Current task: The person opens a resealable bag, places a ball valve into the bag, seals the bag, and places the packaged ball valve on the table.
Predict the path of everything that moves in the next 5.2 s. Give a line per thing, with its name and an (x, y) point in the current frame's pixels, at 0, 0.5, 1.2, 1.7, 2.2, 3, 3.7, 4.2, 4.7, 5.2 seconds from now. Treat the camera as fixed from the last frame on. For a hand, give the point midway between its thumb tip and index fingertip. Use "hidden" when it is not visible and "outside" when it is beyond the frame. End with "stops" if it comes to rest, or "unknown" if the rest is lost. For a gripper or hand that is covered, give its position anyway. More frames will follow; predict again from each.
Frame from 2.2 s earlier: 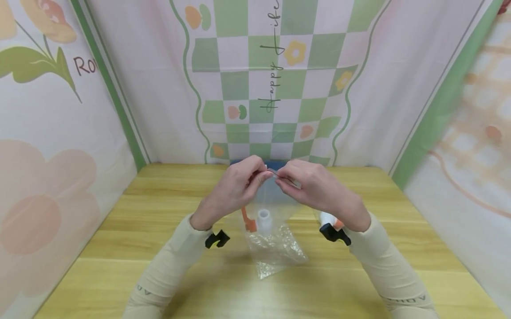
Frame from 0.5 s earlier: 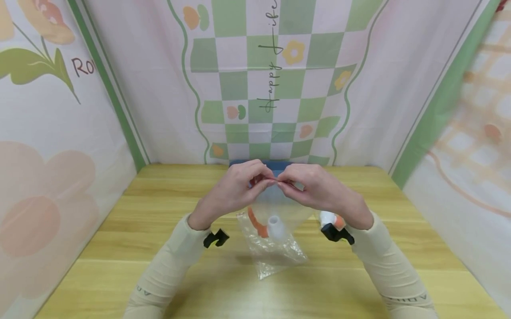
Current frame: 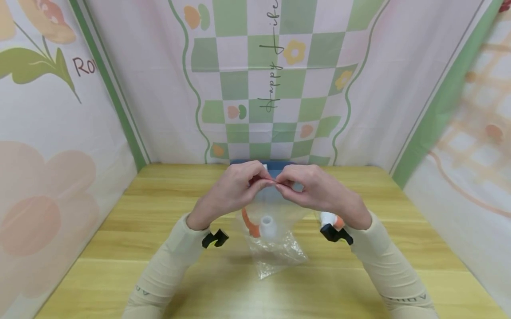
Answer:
clear resealable bag containing a ball valve: (271, 211) (270, 211) (271, 211) (270, 211) (270, 210) (268, 209) (267, 209) (267, 208) (272, 206) (297, 209)
left hand: (282, 185) (281, 185) (278, 184) (276, 183) (275, 182) (269, 180) (266, 179) (262, 179) (263, 176) (283, 186)
right hand: (287, 188) (290, 189) (292, 192) (294, 194) (298, 195) (302, 195) (305, 196) (311, 197) (320, 194) (344, 189)

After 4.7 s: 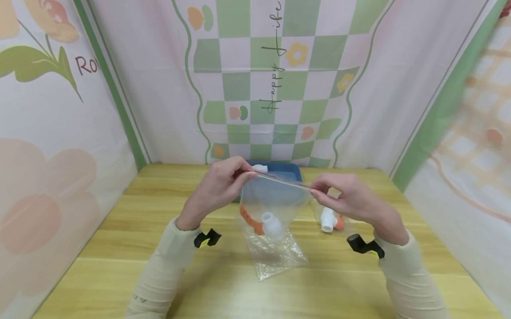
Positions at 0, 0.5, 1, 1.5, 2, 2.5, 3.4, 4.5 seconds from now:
clear resealable bag containing a ball valve: (274, 207) (299, 210) (335, 217) (366, 229) (376, 224) (372, 210) (366, 212) (368, 210)
clear resealable bag: (276, 252) (276, 252) (276, 252) (276, 252) (276, 252) (276, 252) (276, 252) (276, 240)
left hand: (265, 177) (284, 187) (316, 204) (348, 217) (353, 214) (318, 208) (277, 206) (270, 212)
right hand: (322, 195) (345, 191) (378, 192) (409, 199) (422, 198) (407, 184) (387, 183) (337, 177)

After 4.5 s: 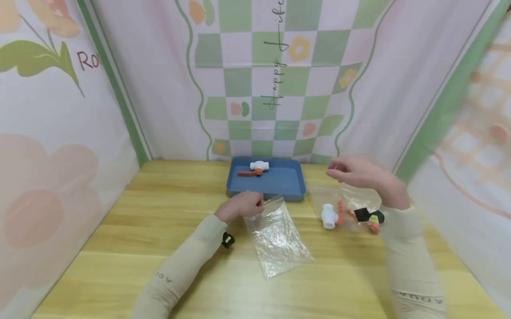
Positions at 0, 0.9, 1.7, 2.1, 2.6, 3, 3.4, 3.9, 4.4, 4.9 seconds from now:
clear resealable bag: (276, 237) (276, 185) (280, 169) (280, 162) (284, 169) (284, 175) (276, 184) stops
left hand: (271, 208) (282, 183) (292, 184) (290, 183) (285, 190) (289, 190) (284, 193) stops
right hand: (338, 174) (292, 180) (294, 174) (295, 178) (290, 188) (290, 189) (288, 191) (288, 190) (286, 192) (291, 193)

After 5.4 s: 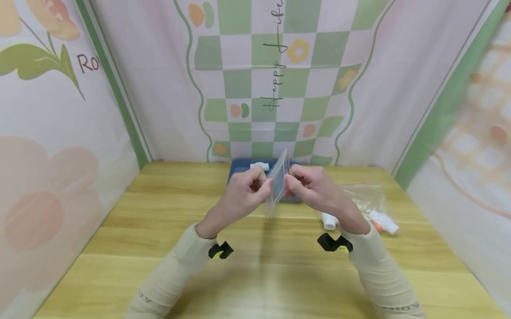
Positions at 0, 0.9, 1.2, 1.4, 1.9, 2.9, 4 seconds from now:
clear resealable bag: (277, 185) (269, 198) (267, 202) (265, 205) (261, 208) (269, 214) (261, 207)
left hand: (277, 187) (252, 185) (249, 187) (254, 189) (267, 185) (281, 210) (277, 203)
right hand: (298, 185) (301, 194) (303, 196) (296, 198) (289, 210) (287, 211) (287, 214)

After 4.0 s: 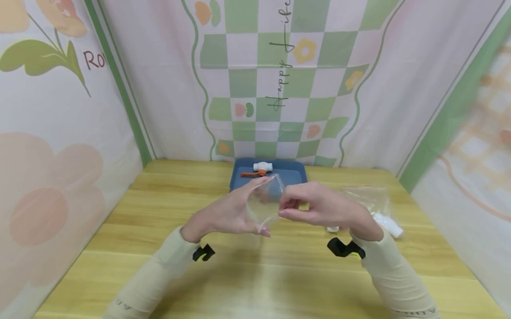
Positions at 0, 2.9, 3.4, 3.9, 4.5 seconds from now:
clear resealable bag: (265, 208) (253, 193) (249, 191) (245, 187) (240, 186)
left hand: (282, 204) (271, 183) (268, 186) (263, 179) (258, 175)

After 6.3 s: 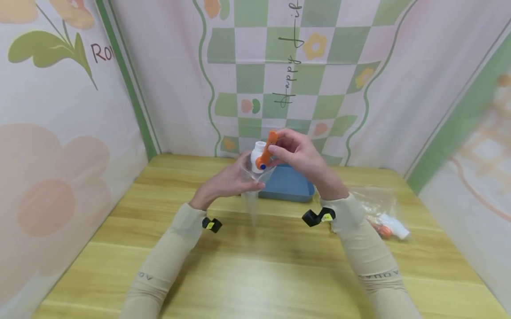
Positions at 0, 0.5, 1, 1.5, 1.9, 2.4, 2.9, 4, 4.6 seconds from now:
clear resealable bag: (255, 186) (261, 192) (257, 191) (260, 191) (261, 186) (263, 179) (273, 185) (273, 193) (268, 196)
white ball valve with orange handle: (262, 155) (255, 165) (253, 168) (255, 172) (264, 203) (264, 200) (273, 204) (263, 210) (265, 214)
left hand: (274, 167) (279, 166) (277, 163) (276, 161) (275, 158) (256, 146) (264, 165) (276, 170) (278, 174)
right hand: (278, 147) (264, 157) (268, 164) (278, 173) (281, 166) (296, 162) (310, 167) (296, 185) (290, 176)

